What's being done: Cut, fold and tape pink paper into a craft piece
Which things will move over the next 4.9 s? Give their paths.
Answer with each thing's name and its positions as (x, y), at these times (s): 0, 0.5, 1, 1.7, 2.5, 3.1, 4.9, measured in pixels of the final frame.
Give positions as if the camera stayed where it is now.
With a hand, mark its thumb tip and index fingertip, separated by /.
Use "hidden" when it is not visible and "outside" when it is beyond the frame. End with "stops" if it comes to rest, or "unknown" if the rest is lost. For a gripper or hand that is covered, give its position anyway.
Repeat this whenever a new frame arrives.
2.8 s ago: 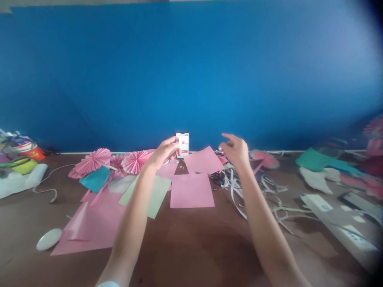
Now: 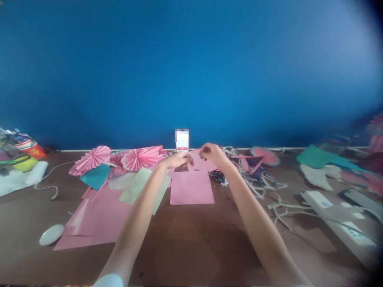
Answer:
strip of white tape: (196, 157) (194, 164) (191, 169) (191, 170) (191, 172) (191, 173) (194, 168)
left hand: (195, 159)/(193, 166) (187, 166)/(184, 167) (177, 170)/(175, 170) (176, 172)/(175, 169) stops
right hand: (199, 154)/(201, 152) (205, 162)/(204, 160) (206, 167)/(203, 164) (210, 169)/(205, 166) (209, 169)/(205, 167) (208, 171)/(204, 166) (202, 168)/(201, 168)

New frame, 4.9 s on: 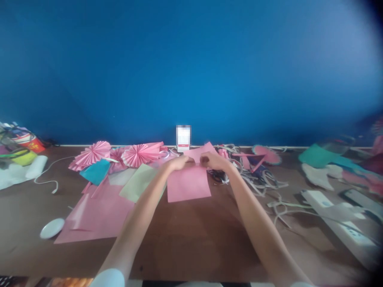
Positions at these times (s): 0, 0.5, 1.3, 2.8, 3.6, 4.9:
pink paper sheet: (189, 183) (192, 179) (198, 174) (201, 177) (203, 171) (193, 168)
strip of white tape: (195, 165) (195, 161) (196, 157) (194, 152) stops
right hand: (204, 165)/(202, 165) (206, 159)/(206, 160) (207, 154)/(205, 152) (195, 153)/(194, 153) (200, 151)/(197, 154) (202, 151)/(202, 153)

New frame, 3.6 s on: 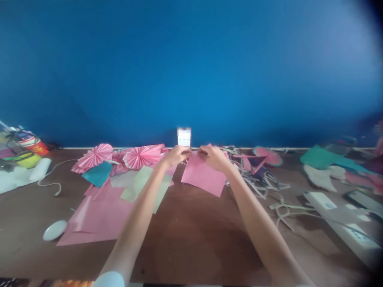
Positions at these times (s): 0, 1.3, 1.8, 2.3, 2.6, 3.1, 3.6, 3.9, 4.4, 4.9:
pink paper sheet: (204, 173) (194, 170) (196, 171) (200, 167) (198, 168) (197, 170) (231, 150) (206, 131) (191, 142) (196, 159)
strip of white tape: (195, 152) (196, 152) (200, 148) hidden hidden hidden (203, 158) (207, 145) stops
left hand: (194, 154)/(192, 158) (191, 156)/(191, 155) (192, 149)/(187, 156) (203, 150)/(206, 144) (201, 146)/(204, 144) (200, 148)/(202, 147) (203, 153)/(199, 156) (204, 148)/(203, 152) (201, 146)/(205, 146) (201, 145)/(204, 148)
right hand: (201, 153)/(198, 155) (203, 153)/(203, 155) (208, 147)/(212, 153) (203, 147)/(205, 153) (203, 149)/(201, 151) (203, 152)/(201, 154) (207, 147)/(201, 148) (206, 143)/(199, 142) stops

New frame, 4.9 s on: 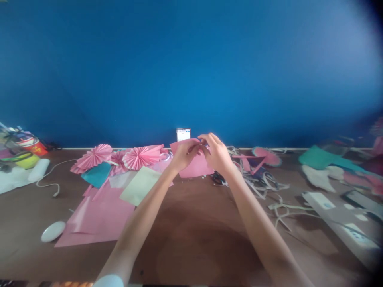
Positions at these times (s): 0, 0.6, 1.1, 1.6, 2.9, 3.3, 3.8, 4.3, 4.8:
pink paper sheet: (195, 159) (188, 144) (187, 142) stops
left hand: (200, 146)/(203, 148) (199, 145)/(203, 148) (199, 146)/(202, 149) (199, 147)/(203, 150) (197, 145)/(200, 152) stops

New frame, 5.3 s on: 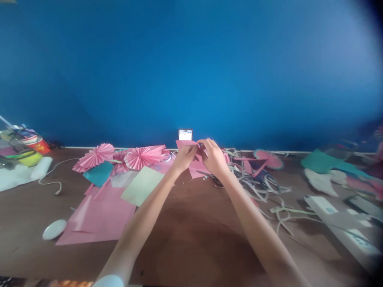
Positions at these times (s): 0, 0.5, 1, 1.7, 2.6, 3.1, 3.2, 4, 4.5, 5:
strip of white tape: (205, 152) (206, 152) (206, 152) (206, 152) (206, 153) (206, 152) (206, 152) (203, 151) (199, 146) (199, 146)

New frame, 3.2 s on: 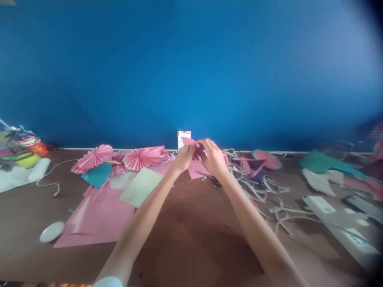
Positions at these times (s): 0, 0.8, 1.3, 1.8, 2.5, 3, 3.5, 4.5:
strip of white tape: (205, 153) (203, 152) (199, 147) (199, 147) (197, 147) hidden hidden (198, 150)

